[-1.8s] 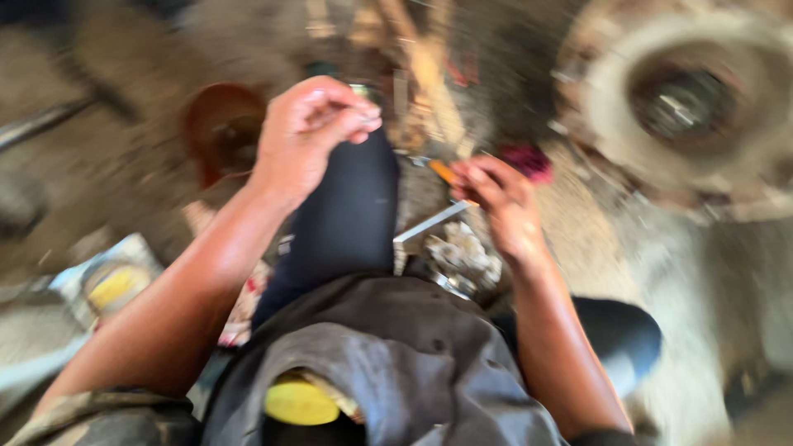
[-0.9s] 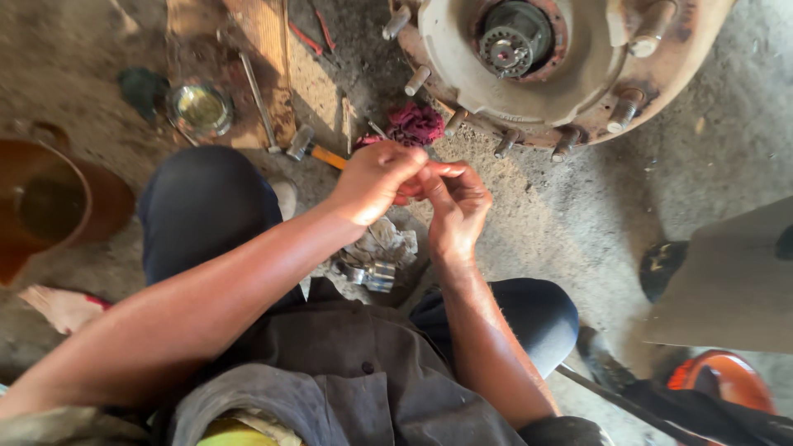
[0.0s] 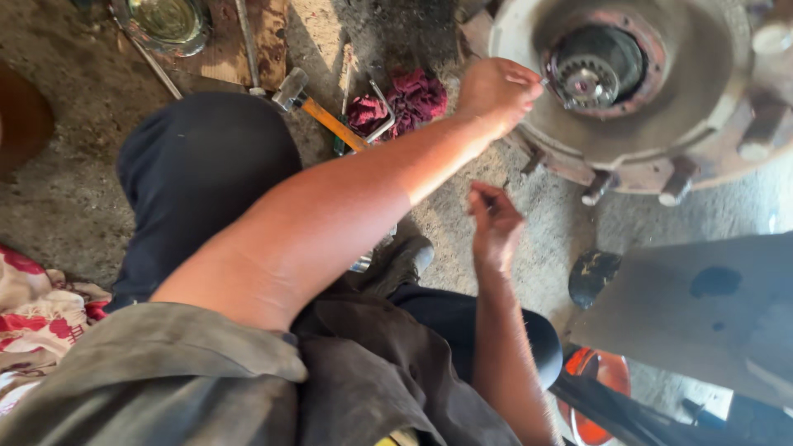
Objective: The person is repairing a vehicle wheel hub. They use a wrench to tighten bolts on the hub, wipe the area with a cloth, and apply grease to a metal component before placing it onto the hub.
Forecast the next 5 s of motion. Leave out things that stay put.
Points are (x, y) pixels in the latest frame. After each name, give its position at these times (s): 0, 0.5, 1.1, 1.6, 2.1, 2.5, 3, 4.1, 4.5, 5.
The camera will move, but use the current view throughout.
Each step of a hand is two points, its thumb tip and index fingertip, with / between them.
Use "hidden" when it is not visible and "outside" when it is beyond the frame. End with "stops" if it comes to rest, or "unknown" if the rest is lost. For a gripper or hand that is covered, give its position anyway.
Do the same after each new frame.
small metal bolt: (544, 82) (567, 76) (569, 82) (579, 85) (576, 81) (572, 84) hidden hidden hidden hidden
left hand: (535, 86)/(538, 79) (561, 78)/(558, 81) (561, 78)/(562, 81) (567, 90)/(566, 91) (577, 88)/(572, 72) (584, 87)/(572, 78) (573, 98)/(555, 89) (555, 59)/(545, 77) (577, 58)/(563, 57) (546, 50)/(533, 53)
right hand: (473, 194)/(474, 181) (416, 214)/(420, 203) (412, 217)/(415, 202) (416, 213)/(419, 200) (414, 220)/(418, 204) (413, 221)/(416, 202) (412, 219)/(414, 203) (396, 208)/(399, 195) (380, 210)/(379, 188) (343, 201)/(349, 185)

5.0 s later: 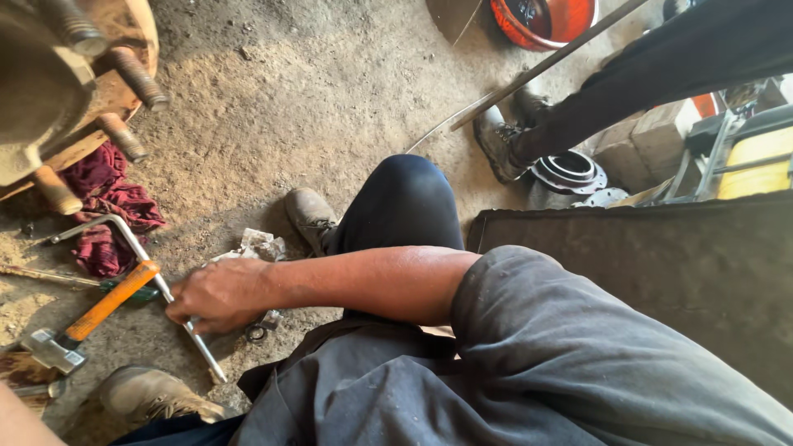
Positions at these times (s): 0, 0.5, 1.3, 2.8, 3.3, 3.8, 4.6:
left hand: (30, 106)/(46, 112) outside outside outside unknown
right hand: (199, 337)/(192, 320) (210, 322)/(196, 308) (224, 313)/(209, 297) (226, 331)/(207, 320) (296, 239)/(291, 227) (274, 218)/(283, 210) (262, 162)/(254, 150)

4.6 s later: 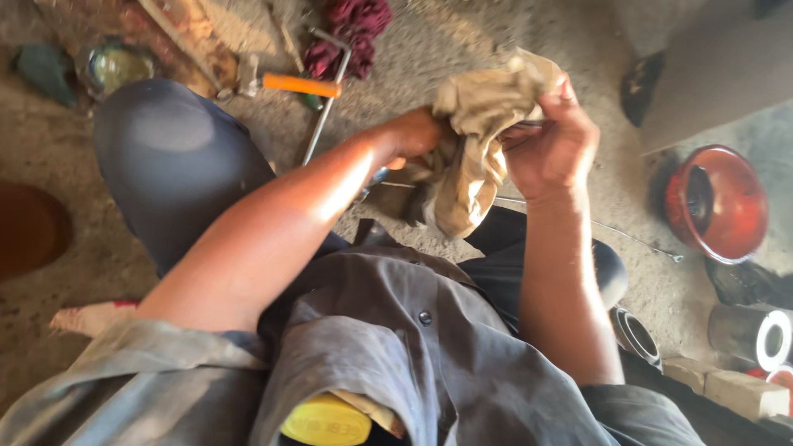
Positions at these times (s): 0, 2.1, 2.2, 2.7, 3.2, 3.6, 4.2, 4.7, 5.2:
beige wiping cloth: (481, 130) (325, 225) (350, 218) outside (396, 81) (411, 144) (347, 189) (335, 217) (347, 88)
L-shaped steel socket wrench: hidden hidden (8, 179) (184, 167) (336, 157) (348, 161) (341, 116) (353, 179) (378, 197)
left hand: (450, 135)/(453, 138) (123, 187)/(126, 218) (80, 195)/(88, 230) (311, 146)/(303, 112) (351, 200)/(333, 206) (350, 207)/(325, 214) (348, 171)/(330, 168) (355, 204)/(332, 190) (361, 176)/(381, 157)
right hand: (549, 102)/(544, 91) (351, 225)/(352, 207) (386, 216)/(388, 203) (302, 162)/(312, 92) (448, 62)/(408, 46) (437, 127)/(426, 122) (341, 215)/(339, 185) (370, 191)/(375, 165) (382, 198)/(373, 208)

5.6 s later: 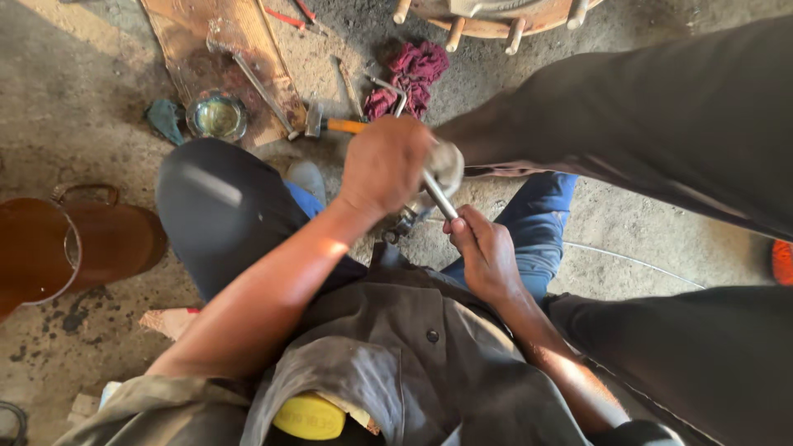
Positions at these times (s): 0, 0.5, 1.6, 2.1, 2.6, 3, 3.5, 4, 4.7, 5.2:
beige wiping cloth: (441, 166) (413, 241) stops
L-shaped steel socket wrench: (440, 201) (464, 186) (475, 153) (487, 71) (490, 78) (504, 82) (510, 82) (458, 92) (415, 43) (415, 55)
left hand: (425, 155)/(417, 159) (414, 198)/(419, 180) (468, 170)/(458, 166) (491, 47)/(500, 67) (494, 61)/(504, 80) (510, 72)/(519, 85) (521, 90)/(511, 96) (479, 52)/(485, 56) (418, 60)/(419, 59) (414, 62)/(410, 58)
right hand: (460, 220)/(454, 230) (466, 221)/(461, 229) (493, 167)/(498, 149) (473, 142)/(479, 145) (467, 142)/(484, 150) (486, 130)/(468, 143) (512, 127)/(480, 150) (439, 115)/(462, 142) (444, 110)/(429, 127) (421, 131)/(409, 150)

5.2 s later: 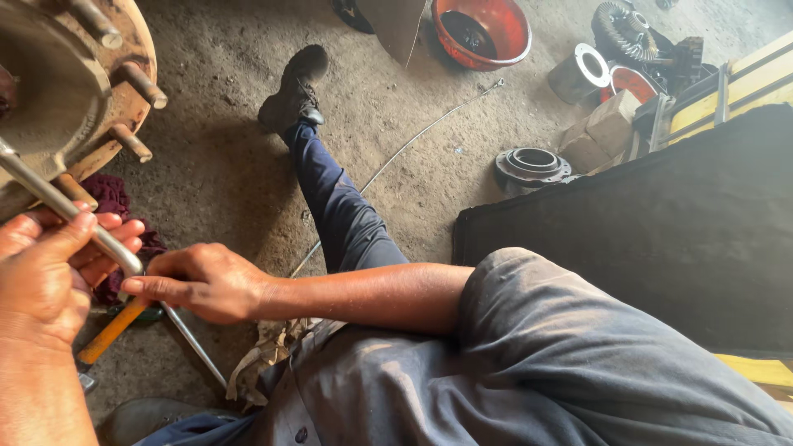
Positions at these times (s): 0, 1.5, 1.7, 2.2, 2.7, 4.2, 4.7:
L-shaped steel socket wrench: (72, 216) (35, 204) (46, 204) (36, 209) (61, 212) (60, 232) (65, 231)
left hand: (87, 216)/(80, 213) (57, 197)/(70, 200) (61, 209)/(72, 200) (64, 207)/(69, 210) (72, 212)/(75, 209) (92, 247)/(107, 238) (113, 236)/(101, 236)
right hand: (138, 290)/(157, 301) (92, 286)/(98, 324) (127, 252)/(100, 319) (113, 294)/(126, 273) (135, 283)/(135, 301) (118, 293)/(117, 355) (127, 292)/(148, 281)

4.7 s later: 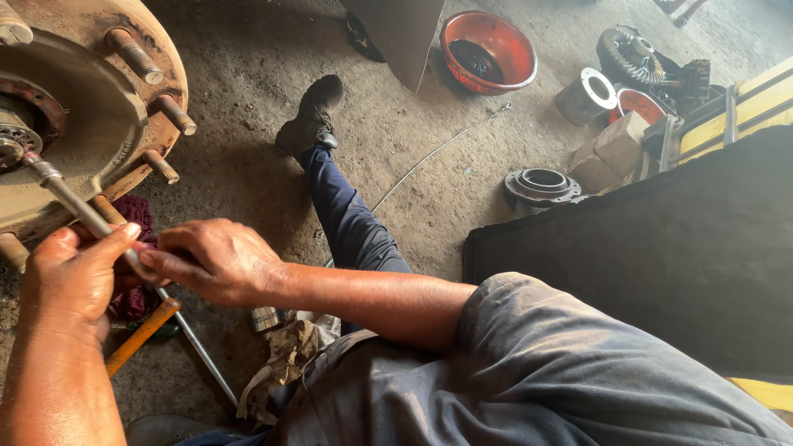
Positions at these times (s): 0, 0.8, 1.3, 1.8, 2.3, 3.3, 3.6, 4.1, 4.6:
L-shaped steel socket wrench: (89, 217) (93, 215) (98, 233) (111, 238) (96, 270) (101, 272) (106, 261) (120, 255) (127, 243)
left hand: (130, 226)/(119, 226) (129, 233)/(137, 236) (121, 232)/(118, 236) (133, 242)/(136, 247) (114, 269)/(117, 274) (119, 272)/(124, 277) (128, 262)/(127, 268) (135, 253)/(136, 259) (157, 243)/(149, 248)
right hand: (142, 268)/(160, 264) (158, 248)/(163, 311) (170, 271)/(177, 287) (404, 108)/(392, 81) (661, 8)/(623, 31) (656, 4)/(616, 8) (629, 11)/outside (260, 270)/(258, 266) (169, 327)/(211, 314)

